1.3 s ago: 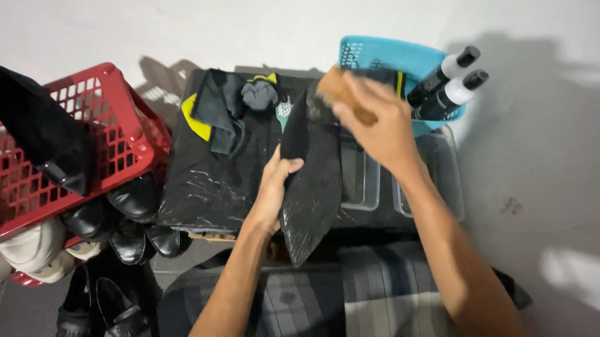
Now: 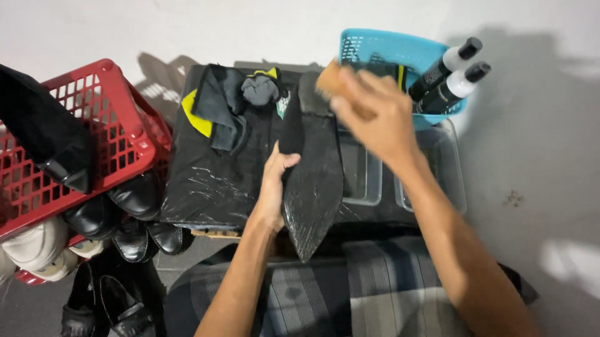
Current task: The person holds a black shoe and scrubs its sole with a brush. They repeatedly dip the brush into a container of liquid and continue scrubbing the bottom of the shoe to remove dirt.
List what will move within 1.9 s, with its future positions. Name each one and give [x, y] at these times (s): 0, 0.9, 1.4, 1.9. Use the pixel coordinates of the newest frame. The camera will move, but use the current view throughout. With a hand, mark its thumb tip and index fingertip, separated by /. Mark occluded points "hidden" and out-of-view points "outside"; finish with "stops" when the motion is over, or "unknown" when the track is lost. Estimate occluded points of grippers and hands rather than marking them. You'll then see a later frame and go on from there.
wooden scrub brush: [343, 91] [349, 77] [354, 73] [329, 135]
right hand: [336, 103]/[340, 80] [340, 89]/[349, 61] [343, 86]/[352, 58] [316, 152]/[316, 123]

